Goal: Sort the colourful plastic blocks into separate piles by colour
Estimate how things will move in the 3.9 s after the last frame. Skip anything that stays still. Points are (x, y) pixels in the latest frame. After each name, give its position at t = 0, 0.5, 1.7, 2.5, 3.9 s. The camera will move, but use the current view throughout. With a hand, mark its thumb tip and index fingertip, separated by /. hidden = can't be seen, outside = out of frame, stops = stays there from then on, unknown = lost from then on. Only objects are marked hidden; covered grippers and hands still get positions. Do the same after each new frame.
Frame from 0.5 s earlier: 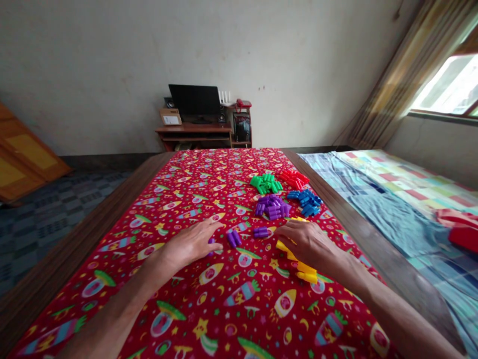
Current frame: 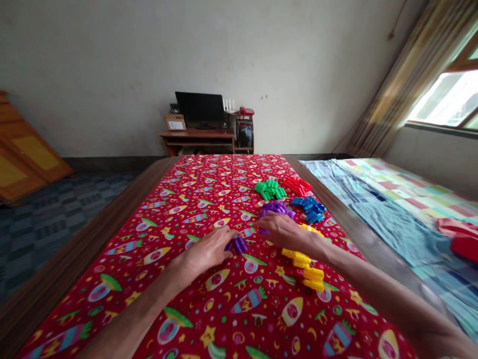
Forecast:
purple plastic block: (230, 245) (234, 226) hidden hidden hidden
purple plastic block: (240, 244) (240, 244) (251, 233) (287, 202) hidden
purple plastic block: (263, 230) (271, 205) hidden hidden hidden
left hand: (227, 251)/(237, 236) (241, 233)/(240, 217) (257, 237)/(252, 220) (254, 239)/(254, 238) (158, 212)/(159, 209)
right hand: (263, 230)/(259, 230) (260, 214)/(256, 211) (257, 239)/(246, 236) (289, 207)/(286, 211) (343, 194)/(336, 204)

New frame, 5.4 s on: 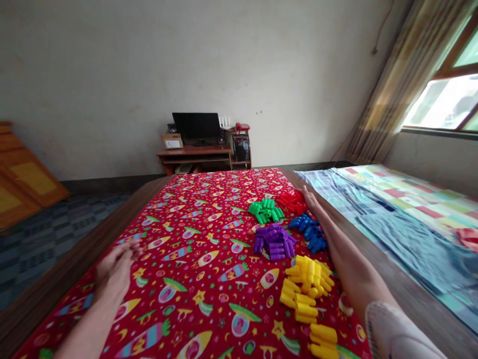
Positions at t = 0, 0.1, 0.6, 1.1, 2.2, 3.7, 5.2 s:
pile of colourful plastic blocks: hidden (289, 239) (280, 244) (269, 257) (240, 284) (193, 275) (179, 301)
left hand: (136, 251)/(134, 245) (136, 251)/(135, 245) (137, 249)/(138, 245) (139, 250)/(143, 243) (154, 241)/(162, 233) (157, 319)/(161, 279) (146, 246)/(164, 232)

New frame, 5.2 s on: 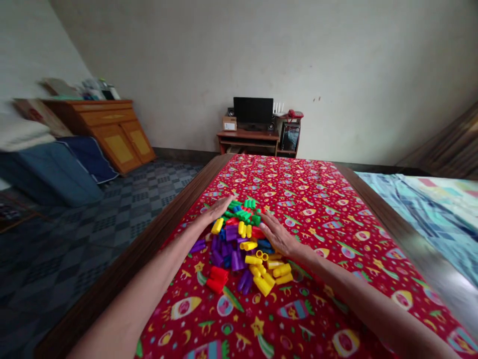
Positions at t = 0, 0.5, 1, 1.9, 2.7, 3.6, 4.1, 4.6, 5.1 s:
pile of colourful plastic blocks: (240, 244) (238, 245) (228, 240) (224, 244) (227, 243) (247, 261) (273, 258) (273, 256) (288, 247)
left hand: (228, 199)/(236, 193) (231, 281)/(239, 243) (211, 236)/(212, 220) (223, 212)/(222, 201) (220, 188)/(225, 187) (196, 248)/(198, 229) (280, 228)/(280, 213) (259, 358)/(274, 303) (314, 268)/(321, 251)
right hand: (259, 226)/(255, 214) (265, 296)/(252, 251) (239, 213)/(236, 199) (226, 273)/(214, 255) (313, 215)/(307, 214) (313, 216)/(305, 214) (313, 215)/(305, 213) (313, 215)/(305, 213) (320, 212)/(312, 210)

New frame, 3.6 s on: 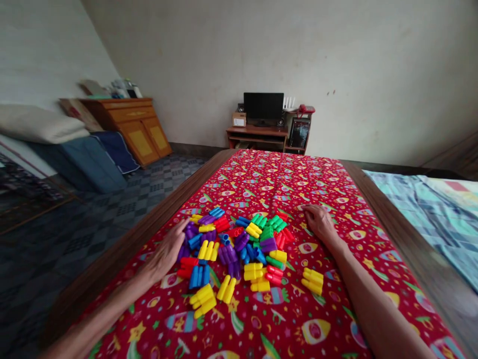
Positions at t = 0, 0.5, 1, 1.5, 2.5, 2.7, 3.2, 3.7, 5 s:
pile of colourful plastic blocks: (239, 249) (263, 248) (262, 246) (278, 240) (272, 226) (273, 226) (276, 229) (280, 233) (283, 229)
left hand: (187, 231)/(193, 215) (266, 219)/(270, 206) (232, 332)/(250, 286) (292, 259)/(303, 244) unknown
right hand: (306, 211)/(299, 209) (306, 211)/(299, 209) (306, 211)/(299, 209) (314, 208)/(308, 206) (316, 201)/(308, 206) (316, 201)/(308, 205) (315, 200)/(305, 197) (318, 198)/(300, 197) (317, 199)/(297, 202)

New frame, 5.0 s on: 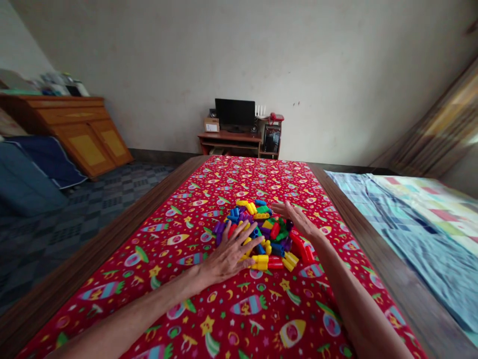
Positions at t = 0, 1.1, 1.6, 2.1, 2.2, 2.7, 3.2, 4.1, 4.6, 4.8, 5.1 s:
purple plastic block: hidden (312, 212) (317, 197) stops
purple plastic block: hidden hidden hidden hidden hidden hidden (256, 206) (319, 188) (321, 197) stops
left hand: (253, 260)/(262, 237) (227, 203)/(232, 206) (226, 204)/(231, 207) (227, 204)/(231, 208) (226, 204)/(231, 208) (227, 205)/(231, 209) (227, 205)/(232, 209) (228, 205)/(231, 209) (230, 206)/(233, 210) (238, 212)/(238, 212) (246, 211)/(246, 211)
right hand: (286, 203)/(270, 207) (311, 211)/(311, 216) (320, 192)/(318, 192) (266, 209)/(262, 201) (258, 215)/(252, 204) (266, 210)/(260, 205) (259, 213)/(256, 210) (321, 189)/(321, 189) (325, 186)/(321, 190) (289, 189)/(285, 190) (250, 216)/(243, 214)

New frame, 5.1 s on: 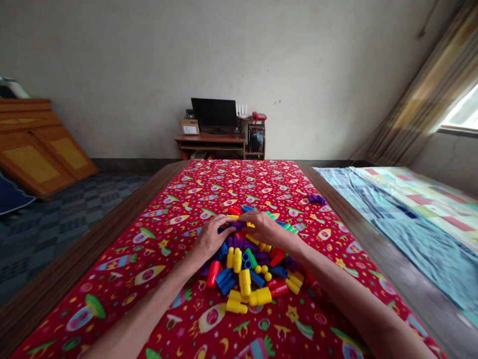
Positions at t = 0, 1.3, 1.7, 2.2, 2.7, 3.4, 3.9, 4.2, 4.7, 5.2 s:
purple plastic block: (236, 225) hidden (321, 203) (321, 203) hidden hidden hidden hidden hidden hidden
purple plastic block: hidden (225, 231) (231, 236) (242, 238) (292, 194) (315, 200) hidden hidden hidden hidden
purple plastic block: hidden hidden hidden hidden hidden (245, 229) (299, 191) (314, 202) stops
left hand: (237, 225)/(236, 224) (238, 232)/(235, 227) (236, 221)/(233, 217) (237, 229)/(242, 227) (240, 244)/(250, 233) (240, 230)/(243, 219) (248, 246)/(254, 238) (250, 253)/(253, 233) (248, 249)/(253, 234) (248, 248)/(252, 233)
right hand: (242, 230)/(234, 228) (303, 194)/(300, 196) (237, 239)/(230, 223) (245, 241)/(245, 238) (296, 196)/(293, 196) (256, 222)/(252, 221) (300, 191)/(299, 191) (321, 199)/(318, 200) (333, 198)/(332, 195) (328, 200)/(324, 197)

